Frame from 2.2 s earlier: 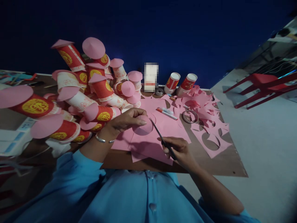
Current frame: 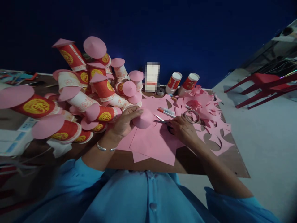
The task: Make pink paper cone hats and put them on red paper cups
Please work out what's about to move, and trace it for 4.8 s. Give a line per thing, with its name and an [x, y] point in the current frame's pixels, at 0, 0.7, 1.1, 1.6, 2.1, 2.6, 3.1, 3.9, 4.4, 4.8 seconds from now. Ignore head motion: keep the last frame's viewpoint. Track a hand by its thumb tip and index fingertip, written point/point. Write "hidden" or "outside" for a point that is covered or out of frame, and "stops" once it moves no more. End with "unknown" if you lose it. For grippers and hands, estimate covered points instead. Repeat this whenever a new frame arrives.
pink paper cone hat: [143, 118] [149, 121] [149, 122] [149, 122] [151, 122] [148, 119] [144, 116] [141, 116] [142, 115] [142, 113]
left hand: [144, 111]/[139, 114] [148, 113]/[145, 118] [146, 119]/[147, 120] [149, 122]/[147, 121] [148, 122]/[148, 121] [144, 118]/[142, 118] [142, 116]/[138, 117] [140, 120]/[134, 114] [141, 119]/[135, 113] [140, 119]/[134, 111]
right hand: [171, 128]/[169, 123] [154, 127]/[155, 124] [153, 124]/[156, 126] [151, 124]/[151, 124] [152, 124]/[152, 124] [154, 123]/[154, 120] [157, 126]/[155, 126] [161, 132]/[160, 133] [197, 118]/[194, 113] [157, 126]/[152, 118]

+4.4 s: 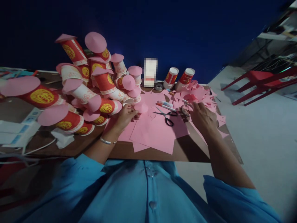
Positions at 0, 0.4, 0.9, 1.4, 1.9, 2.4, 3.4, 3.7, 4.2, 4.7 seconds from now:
pink paper cone hat: [141, 108] [141, 104] [143, 110] [148, 106] [146, 107] stops
left hand: [140, 111]/[135, 106] [139, 110]/[133, 104] [141, 115]/[135, 111] [144, 110]/[140, 105] [142, 112]/[141, 104] [139, 115]/[139, 108] [133, 128]/[136, 128] [124, 135]/[128, 135] [124, 134]/[127, 133] [124, 133]/[126, 132]
right hand: [193, 110]/[191, 105] [155, 118]/[151, 112] [159, 117]/[155, 112] [162, 120]/[158, 114] [162, 120]/[158, 115] [161, 119]/[156, 114] [158, 124]/[154, 119] [151, 137]/[147, 131] [150, 135]/[147, 129] [147, 126]/[145, 122]

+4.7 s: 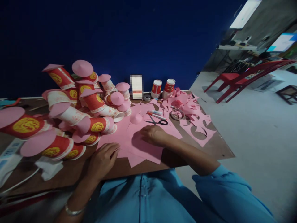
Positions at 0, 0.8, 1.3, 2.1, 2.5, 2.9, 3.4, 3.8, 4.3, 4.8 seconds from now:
red paper cup: [157, 87] [157, 87] [156, 87] [155, 87] [155, 87] [156, 89] [163, 87] [145, 137] stops
left hand: [118, 149]/[120, 147] [138, 127]/[141, 127] [132, 125]/[135, 122] [154, 106]/[158, 102] [155, 106]/[158, 102] [154, 104]/[156, 102] [141, 118]/[145, 116] [132, 129]/[133, 118] [135, 123]/[135, 114] [138, 124]/[132, 113]
right hand: [141, 137]/[139, 133] [158, 102]/[156, 101] [158, 88]/[155, 82] [156, 86]/[153, 83] [155, 86]/[154, 84] [155, 83]/[155, 82] [163, 90]/[163, 75] [144, 145]/[137, 133] [144, 118]/[142, 116] [144, 119]/[143, 118]

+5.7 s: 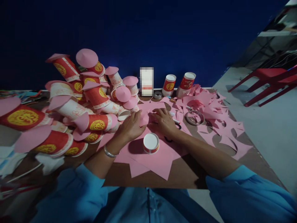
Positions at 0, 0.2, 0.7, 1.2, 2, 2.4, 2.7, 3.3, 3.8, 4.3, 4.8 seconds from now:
pink paper cone hat: [144, 118] [145, 119] [147, 113] [150, 115] [148, 117] [147, 116] [148, 118] [146, 116] [146, 116] [147, 117] [145, 114]
left hand: [144, 124]/[141, 111] [145, 125]/[143, 112] [143, 117]/[142, 108] [143, 116]/[140, 106] [143, 116]/[142, 118] [142, 114]/[140, 116] [143, 116]/[142, 117] [141, 113]/[137, 115] [141, 115]/[140, 114] [143, 115]/[142, 116] [144, 118]/[146, 118]
right hand: [148, 124]/[148, 115] [149, 124]/[148, 115] [151, 117]/[152, 107] [154, 116]/[153, 106] [152, 119]/[154, 118] [152, 118]/[154, 116] [153, 115]/[156, 116] [154, 115]/[153, 109] [153, 116]/[153, 109] [152, 116]/[152, 112] [149, 118]/[151, 120]

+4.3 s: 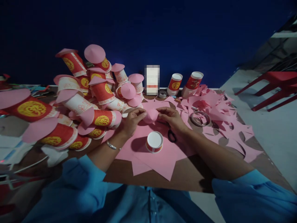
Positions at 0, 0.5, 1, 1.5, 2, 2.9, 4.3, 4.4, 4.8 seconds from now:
left hand: [147, 113]/[146, 114] [149, 116]/[151, 116] [152, 118]/[155, 119] [151, 118]/[153, 120] [149, 118]/[153, 119] [151, 117]/[152, 117] [152, 116]/[152, 117] [150, 115]/[151, 116] [147, 112]/[147, 113]
right hand: [157, 114]/[156, 110] [154, 116]/[155, 118] [154, 117]/[156, 121] [155, 116]/[157, 120] [157, 113]/[158, 119] [153, 118]/[153, 118] [157, 117]/[156, 119] [157, 117]/[156, 119] [158, 114]/[159, 118]

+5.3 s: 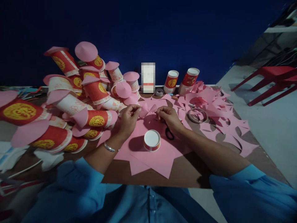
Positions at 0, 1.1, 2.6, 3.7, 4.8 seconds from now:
pink paper cone hat: [147, 108] [154, 116] [149, 116] [147, 118] [146, 119]
left hand: [140, 108]/[140, 109] [149, 115]/[143, 104] [150, 115]/[147, 117] [149, 112]/[145, 117] [147, 112]/[143, 115]
right hand: [155, 111]/[157, 114] [157, 109]/[157, 111] [151, 114]/[155, 118] [152, 111]/[155, 119] [149, 121]/[148, 110]

